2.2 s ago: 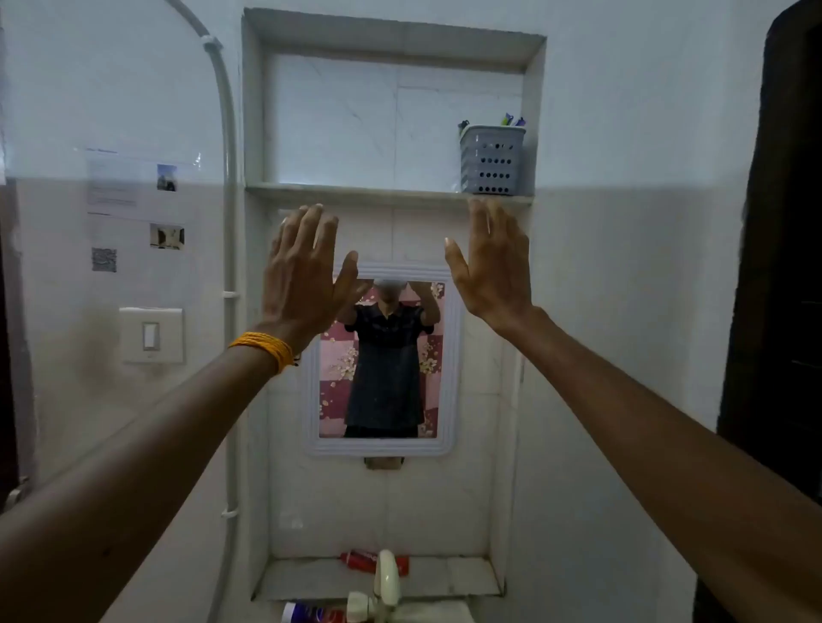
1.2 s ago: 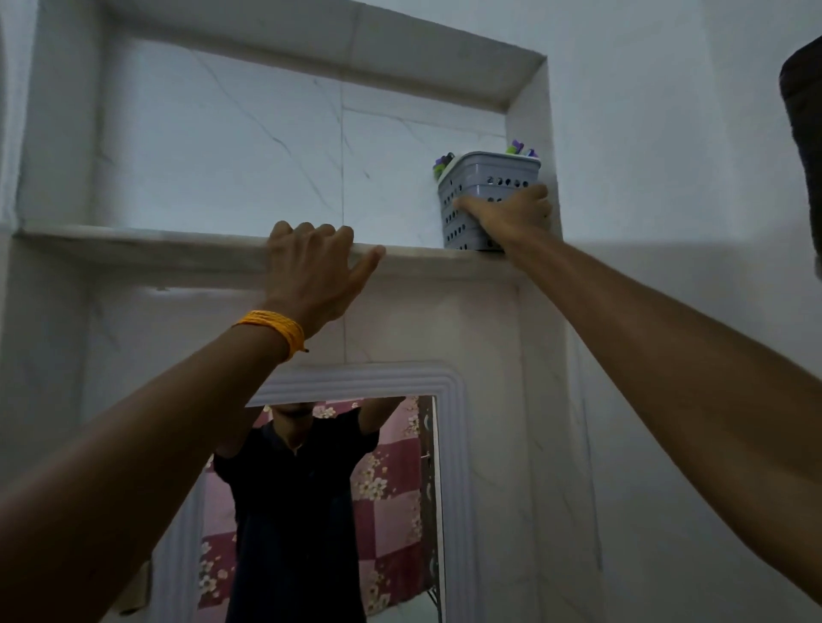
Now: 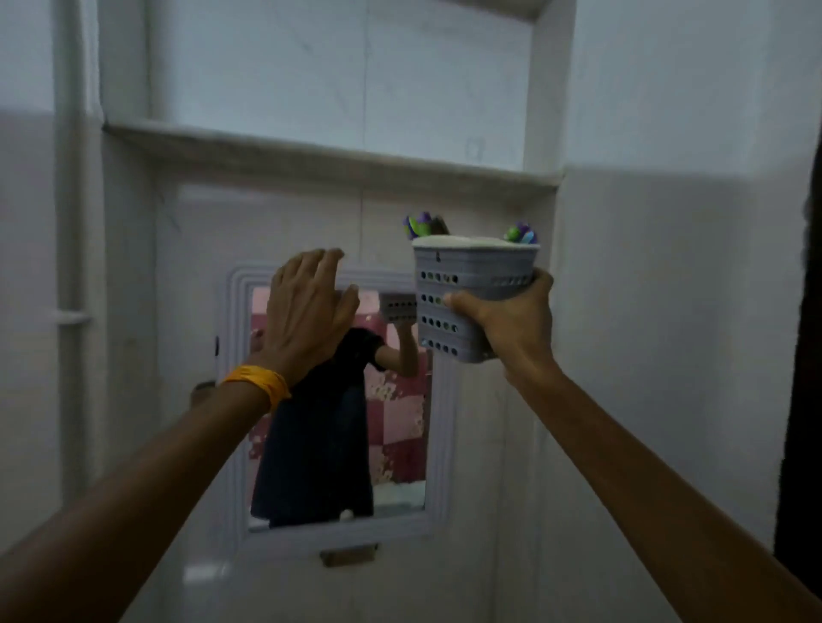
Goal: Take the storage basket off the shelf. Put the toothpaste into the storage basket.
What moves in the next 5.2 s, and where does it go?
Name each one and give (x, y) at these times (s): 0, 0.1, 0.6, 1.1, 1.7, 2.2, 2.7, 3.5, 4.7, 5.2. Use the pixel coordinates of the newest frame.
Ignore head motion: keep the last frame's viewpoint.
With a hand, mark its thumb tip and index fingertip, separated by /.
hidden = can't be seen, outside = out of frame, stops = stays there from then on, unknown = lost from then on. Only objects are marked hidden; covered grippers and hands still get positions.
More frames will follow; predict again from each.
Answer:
gray perforated storage basket: (473, 297) (468, 365) outside outside outside outside outside outside outside outside
left hand: (351, 287)/(339, 259) (336, 356)/(330, 329) outside/(290, 615) outside outside outside outside outside outside outside
right hand: (446, 296)/(512, 271) (442, 371)/(507, 336) outside/(495, 600) outside outside outside outside outside outside outside

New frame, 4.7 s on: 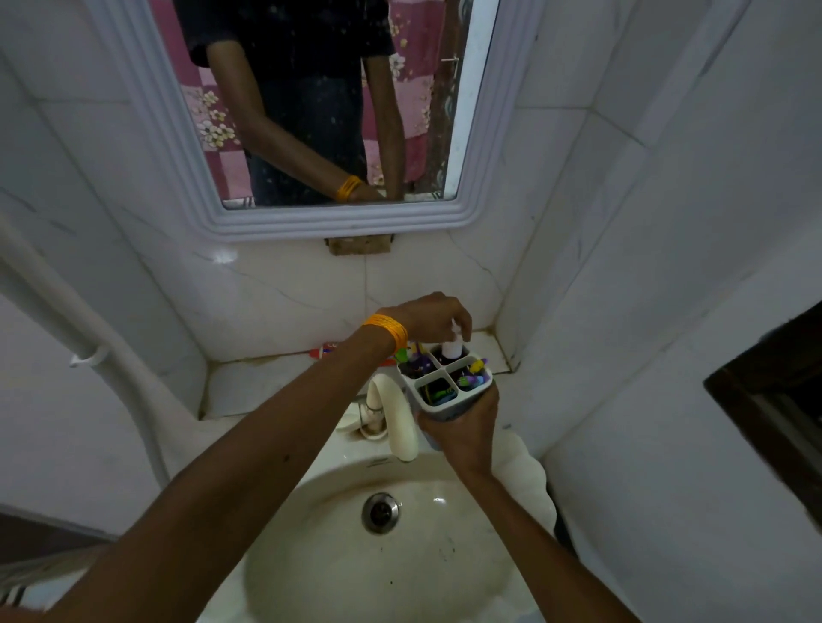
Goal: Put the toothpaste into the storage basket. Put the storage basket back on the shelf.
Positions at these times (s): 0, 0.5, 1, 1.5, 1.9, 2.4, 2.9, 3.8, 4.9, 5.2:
gray perforated storage basket: (447, 387) (451, 389) (454, 390) (457, 393) (464, 403) (465, 402) (462, 400) (466, 398) outside hidden
purple and red tube with white cap: (452, 352) (453, 355) (455, 357) (457, 360) (463, 369) (463, 365) (462, 362) (461, 360) outside hidden
red Closeup toothpaste tube: (329, 351) (364, 354) (361, 356) (406, 298) (446, 385) (456, 375) (453, 370) (458, 410) outside hidden
left hand: (450, 335)/(463, 336) (342, 350)/(343, 334) (337, 374)/(320, 349) (371, 286)/(363, 264) (422, 357)/(431, 331) (435, 347)/(440, 320) (432, 353)/(439, 324) (456, 390)/(454, 391) outside unknown
right hand: (413, 416)/(475, 373) (416, 416)/(479, 377) (417, 424)/(478, 379) (419, 425)/(481, 381) (425, 440)/(486, 394) (426, 437)/(484, 391) (424, 433)/(484, 390) (422, 435)/(480, 391) outside unknown

